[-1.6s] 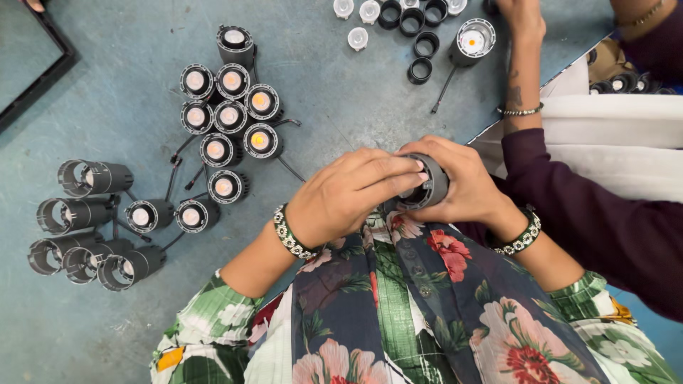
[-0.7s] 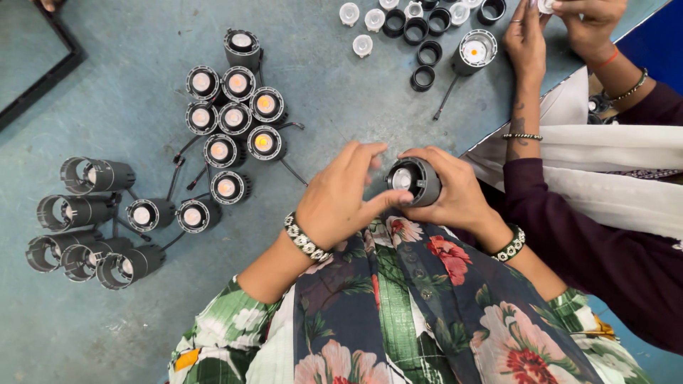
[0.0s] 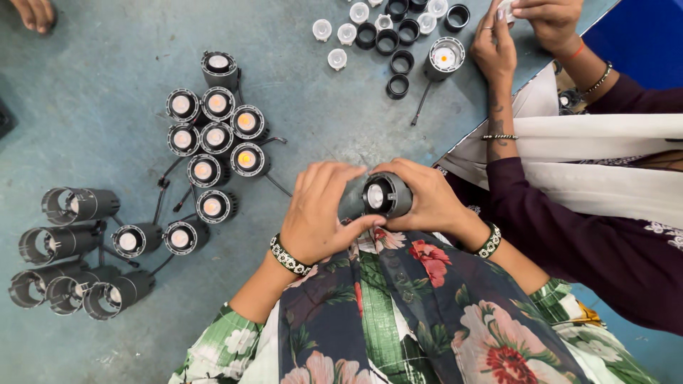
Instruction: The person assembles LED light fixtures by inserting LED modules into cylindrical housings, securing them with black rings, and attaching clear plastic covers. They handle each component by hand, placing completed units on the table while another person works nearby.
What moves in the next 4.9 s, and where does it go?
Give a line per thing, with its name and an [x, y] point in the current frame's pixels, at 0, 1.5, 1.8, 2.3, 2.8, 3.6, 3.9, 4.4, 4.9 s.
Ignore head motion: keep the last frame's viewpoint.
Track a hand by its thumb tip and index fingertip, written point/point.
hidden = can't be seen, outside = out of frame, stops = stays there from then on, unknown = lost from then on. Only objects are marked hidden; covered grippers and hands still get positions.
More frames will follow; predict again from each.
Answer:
grey cylindrical LED fixture with black ring and cable: [385, 196] [388, 195] [396, 206] [369, 183] [375, 188] [376, 195] [377, 170] [382, 171] [377, 168]
left hand: [377, 217]/[362, 172] [379, 214]/[366, 182] [382, 231]/[376, 192] [364, 192]/[362, 161] [366, 191]/[349, 175] [372, 192]/[354, 179] [355, 162]/[367, 149] [358, 168]/[368, 180] [357, 174]/[355, 176]
right hand: [381, 222]/[376, 173] [392, 220]/[384, 173] [403, 233]/[382, 190] [359, 203]/[367, 154] [387, 208]/[365, 195] [374, 213]/[377, 186] [398, 182]/[381, 145] [396, 156]/[395, 145] [391, 148]/[387, 141]

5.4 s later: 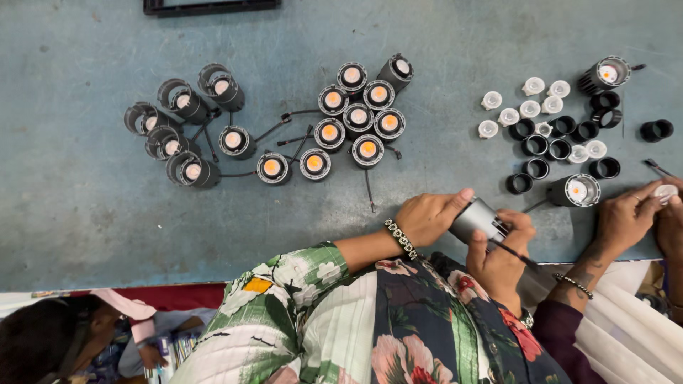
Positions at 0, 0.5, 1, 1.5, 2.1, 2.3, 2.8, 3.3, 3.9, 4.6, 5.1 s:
grey cylindrical LED fixture with black ring and cable: [477, 223] [469, 220] [470, 226] [477, 228] [472, 206] [470, 218] [473, 213] [460, 211] stops
left hand: [464, 193]/[462, 207] [456, 203]/[439, 211] [455, 211]/[439, 220] [455, 217]/[451, 220] [449, 202]/[453, 192] [445, 194]/[452, 198] [445, 206]/[441, 183] [429, 190]/[435, 200] [438, 188]/[431, 210] [456, 201]/[436, 205] [445, 196]/[429, 209]
right hand: [476, 227]/[503, 214] [485, 221]/[493, 205] [487, 228]/[490, 215] [489, 228]/[497, 215] [489, 207]/[494, 197] [476, 226]/[497, 207] [494, 215]/[499, 204] [470, 218]/[489, 201] [475, 211]/[490, 193] [499, 202]/[481, 201] [493, 202]/[487, 196]

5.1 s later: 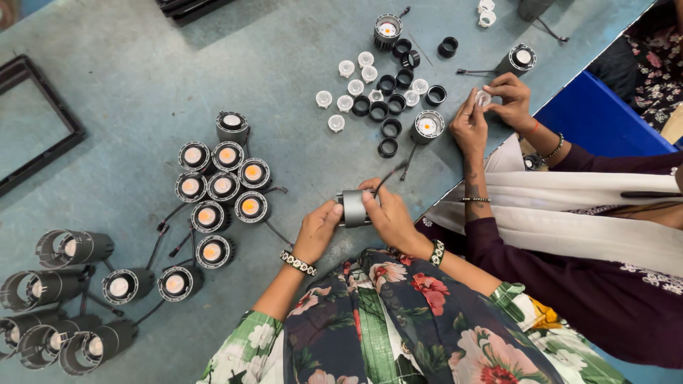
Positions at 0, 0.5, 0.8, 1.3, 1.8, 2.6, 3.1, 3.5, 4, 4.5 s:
grey cylindrical LED fixture with black ring and cable: [356, 208] [351, 212] [351, 206] [345, 212] [340, 212] [340, 201] [333, 213] [340, 206] [329, 201] [332, 210]
left hand: [336, 206]/[336, 222] [330, 199]/[332, 204] [331, 198]/[331, 203] [327, 218]/[325, 191] [321, 201]/[323, 198] [314, 196]/[326, 212] [306, 194]/[322, 217] [312, 195]/[319, 205] [299, 201]/[316, 198] [298, 202]/[316, 200]
right hand: [365, 192]/[362, 188] [355, 211]/[358, 193] [353, 204]/[358, 180] [346, 214]/[352, 189] [339, 236]/[347, 204] [350, 198]/[358, 179] [344, 235]/[347, 200] [345, 210]/[355, 183] [334, 222]/[339, 187] [337, 232]/[341, 195]

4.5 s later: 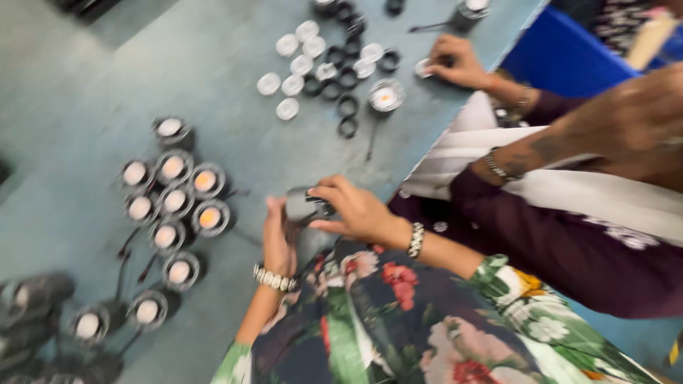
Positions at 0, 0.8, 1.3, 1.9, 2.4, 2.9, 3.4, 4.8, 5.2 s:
grey cylindrical LED fixture with black ring and cable: [306, 206] [302, 214] [299, 213] [292, 216] [303, 195] [263, 210] [304, 208] [260, 223] [265, 231]
left hand: [270, 203]/[290, 197] [283, 217]/[277, 202] [281, 209]/[284, 194] [271, 201]/[274, 206] [272, 184]/[284, 200] [267, 204]/[284, 181] [284, 188]/[309, 209] [276, 184]/[302, 194] [290, 188]/[315, 211]
right hand: [312, 229]/[310, 192] [306, 238]/[311, 199] [305, 232]/[312, 197] [300, 237]/[305, 197] [316, 193]/[320, 173] [348, 176]/[344, 174] [304, 227]/[315, 190] [297, 210]/[312, 183] [304, 218]/[315, 191]

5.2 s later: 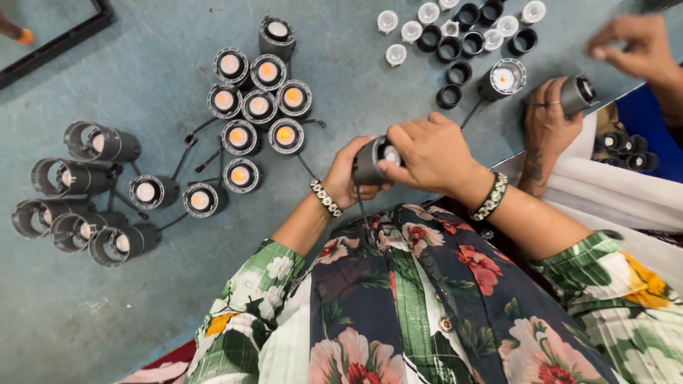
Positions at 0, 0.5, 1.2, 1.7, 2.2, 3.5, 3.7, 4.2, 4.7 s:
grey cylindrical LED fixture with black ring and cable: [376, 162] [383, 158] [372, 101] [347, 66] stops
grey cylindrical LED fixture with black ring and cable: hidden hidden hidden outside outside [464, 143] [446, 140] [435, 148] [440, 130]
left hand: [369, 134]/[386, 167] [367, 133]/[386, 152] [356, 160]/[357, 162] [360, 193]/[357, 192] [364, 215]/[359, 216] [438, 133]/[455, 120] [438, 138]/[441, 114] [395, 131]/[415, 137] [421, 119]/[421, 116]
right hand: [379, 168]/[400, 145] [385, 162]/[406, 146] [361, 127]/[365, 82] [426, 42]/outside [643, 18]/outside [461, 153]/[489, 114] [477, 137]/[503, 121] [431, 144]/[450, 147] [449, 115]/[451, 133]

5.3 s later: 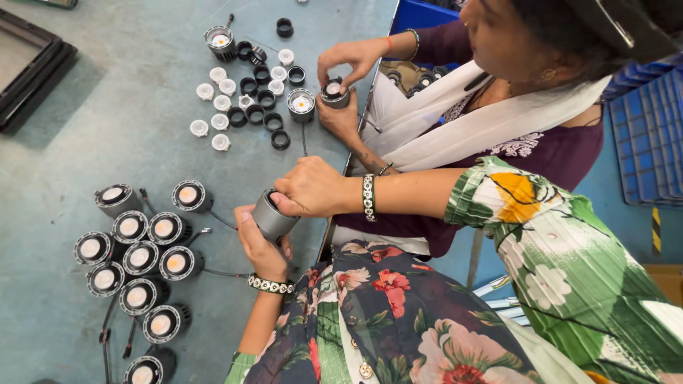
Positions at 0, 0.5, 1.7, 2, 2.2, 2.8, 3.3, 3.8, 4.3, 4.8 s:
grey cylindrical LED fixture with black ring and cable: [274, 214] [269, 211] [298, 206] [293, 218] [287, 219] [270, 223] [276, 224] [284, 227] [274, 232] [269, 230]
left hand: [243, 213]/[264, 212] [234, 208]/[258, 206] [255, 220]/[274, 216] [239, 247]/[245, 229] [249, 231]/[267, 221] [238, 225]/[264, 216] [252, 221]/[275, 216] [257, 223]/[282, 220] [251, 229]/[276, 222] [231, 231]/[260, 222]
right hand: [275, 202]/[295, 196] [273, 199]/[295, 199] [288, 205]/[295, 195] [295, 228]/[283, 206] [279, 224]/[278, 204] [272, 227]/[272, 190] [283, 223]/[276, 182] [290, 229]/[278, 190] [284, 235]/[274, 191] [269, 238]/[257, 190]

